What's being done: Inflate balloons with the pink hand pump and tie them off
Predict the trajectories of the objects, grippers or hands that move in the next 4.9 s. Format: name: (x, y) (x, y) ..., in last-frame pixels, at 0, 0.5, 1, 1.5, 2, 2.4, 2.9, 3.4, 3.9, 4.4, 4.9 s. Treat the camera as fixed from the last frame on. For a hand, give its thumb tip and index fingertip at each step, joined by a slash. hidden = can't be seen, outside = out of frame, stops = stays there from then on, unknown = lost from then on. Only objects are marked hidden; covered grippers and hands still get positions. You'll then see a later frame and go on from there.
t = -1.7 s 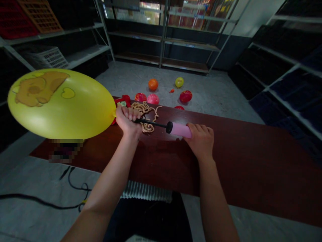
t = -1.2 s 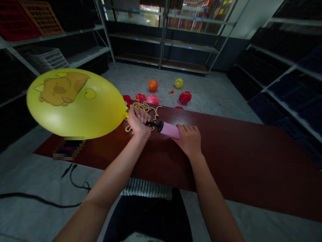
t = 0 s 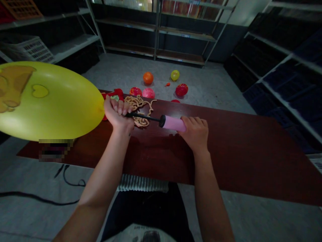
yellow balloon with cartoon print: (46, 101) (68, 89) (66, 99) (43, 94) (65, 94) (70, 86) (49, 93) (50, 99) (67, 91) (58, 98) (55, 95)
pink hand pump: (173, 124) (162, 126) (161, 126) (173, 123) (167, 125) (160, 127) (167, 123) (174, 122) (160, 125) (158, 123) (178, 121)
left hand: (108, 95)/(114, 110) (126, 99)/(132, 114) (127, 101)/(132, 113) (106, 97)/(112, 109) (118, 98)/(124, 112) (126, 97)/(132, 114) (116, 99)/(120, 110) (105, 96)/(115, 109) (125, 98)/(131, 114) (122, 100)/(125, 112) (113, 100)/(114, 111)
right hand: (180, 126)/(181, 120) (168, 132)/(170, 126) (167, 130)/(169, 123) (181, 124)/(182, 118) (172, 130)/(174, 124) (166, 132)/(168, 127) (176, 125)/(176, 118) (182, 124)/(183, 118) (166, 129)/(168, 125) (168, 126)/(168, 120) (190, 122)/(188, 113)

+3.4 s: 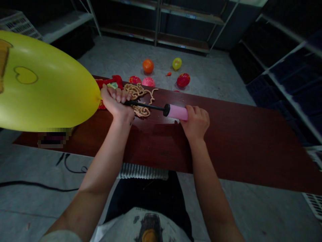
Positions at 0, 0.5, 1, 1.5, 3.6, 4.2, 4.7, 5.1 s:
yellow balloon with cartoon print: (39, 82) (58, 72) (48, 81) (44, 77) (168, 61) (164, 74) (168, 74) (177, 67)
pink hand pump: (176, 112) (161, 115) (159, 113) (180, 110) (168, 128) stops
left hand: (102, 82)/(114, 97) (124, 84)/(131, 103) (121, 87)/(124, 100) (111, 87)/(112, 98) (150, 106)/(153, 108) (154, 108)/(152, 111) (161, 112)/(158, 118) (165, 105)/(161, 114)
right hand: (183, 114)/(185, 109) (167, 120)/(169, 116) (169, 117)/(169, 110) (192, 112)/(191, 103) (155, 111)/(143, 104) (160, 106)/(156, 106) (161, 108)/(157, 110) (165, 105)/(160, 106)

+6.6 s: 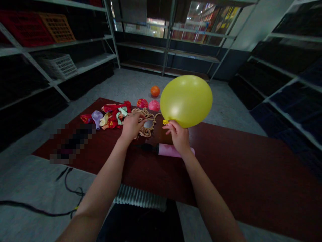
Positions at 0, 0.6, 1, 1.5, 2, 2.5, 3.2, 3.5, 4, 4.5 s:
yellow balloon with cartoon print: (186, 101) (187, 101) (186, 100) (175, 98) (172, 101) (175, 104) (173, 97) (179, 100) (178, 100) (153, 102)
short beige rope piece: hidden (154, 114) (146, 108) (168, 125) (171, 127) (171, 128) (152, 137) (154, 137) (162, 134) hidden
left hand: (145, 120)/(144, 120) (156, 112)/(154, 113) (151, 107)/(148, 110) (166, 123)/(167, 123) (169, 128)/(170, 123) (167, 124)/(167, 126) (164, 119)/(163, 122) (165, 120)/(164, 121) (165, 119)/(165, 121) (169, 134)/(176, 134)
right hand: (169, 124)/(164, 125) (169, 124)/(165, 125) (169, 125)/(164, 126) (165, 128)/(161, 131) (167, 125)/(164, 129) (165, 126)/(161, 117) (172, 123)/(165, 130) (161, 129)/(159, 129) (166, 125)/(163, 131) (172, 121)/(173, 129)

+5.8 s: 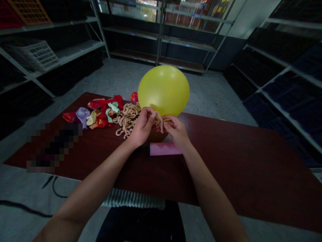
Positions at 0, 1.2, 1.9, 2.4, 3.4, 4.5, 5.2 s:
yellow balloon with cartoon print: (164, 91) (166, 95) (162, 92) (158, 92) (161, 93) (163, 96) (170, 94)
short beige rope piece: (160, 121) (161, 128) (168, 113) (171, 115) (165, 121) (170, 120) (160, 123)
left hand: (156, 113)/(153, 115) (166, 122)/(164, 122) (163, 121)/(161, 115) (163, 122)/(167, 117) (159, 118)/(159, 120) (165, 125)/(164, 117) (155, 113)/(150, 118)
right hand: (162, 122)/(161, 119) (157, 129)/(161, 133) (161, 123)/(160, 123) (166, 120)/(164, 122) (165, 122)/(163, 123) (165, 121)/(163, 118) (157, 124)/(158, 129)

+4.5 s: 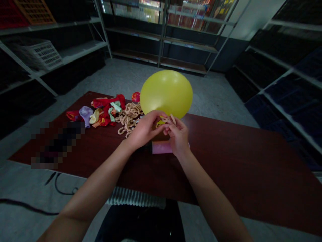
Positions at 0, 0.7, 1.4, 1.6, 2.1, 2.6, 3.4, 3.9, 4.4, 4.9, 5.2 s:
yellow balloon with cartoon print: (166, 95) (172, 93) (172, 97) (172, 98) (169, 97) (172, 100) (170, 97) (170, 88) (193, 49) (212, 43) (181, 68)
short beige rope piece: (172, 120) (162, 122) (162, 121) (164, 121) (153, 119) (155, 123) (155, 118) (151, 120) (157, 110) hidden hidden
left hand: (167, 125)/(167, 117) (157, 112)/(152, 117) (158, 113)/(154, 118) (163, 119)/(159, 120) (147, 105)/(144, 111) (157, 111)/(144, 118) (154, 106)/(147, 111) unknown
right hand: (167, 120)/(165, 117) (159, 123)/(160, 128) (162, 122)/(162, 126) (163, 123)/(162, 125) (161, 125)/(161, 131) (157, 128)/(158, 135) (161, 125)/(158, 128) (160, 126)/(157, 129) (169, 121)/(166, 115) (166, 125)/(162, 122) (163, 125)/(161, 126)

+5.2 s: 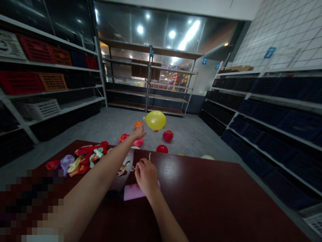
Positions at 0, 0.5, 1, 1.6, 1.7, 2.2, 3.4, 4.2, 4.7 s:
yellow balloon with cartoon print: (146, 125) (114, 152) stops
pink hand pump: (134, 192) (133, 194) (137, 194) (130, 202) (129, 201) (141, 184) (143, 182) (138, 187) (142, 182)
red uninflated balloon with gold print: hidden hidden (89, 165) (84, 170) (81, 171) (125, 170) (133, 163) (126, 157) (132, 166)
right hand: (138, 167)/(136, 168) (124, 190)/(128, 181) (123, 184)/(127, 183) (124, 178)/(120, 188) (123, 178)/(119, 187) (143, 163)/(133, 171) (147, 160)/(134, 163) (140, 163)/(129, 169) (146, 160)/(135, 163)

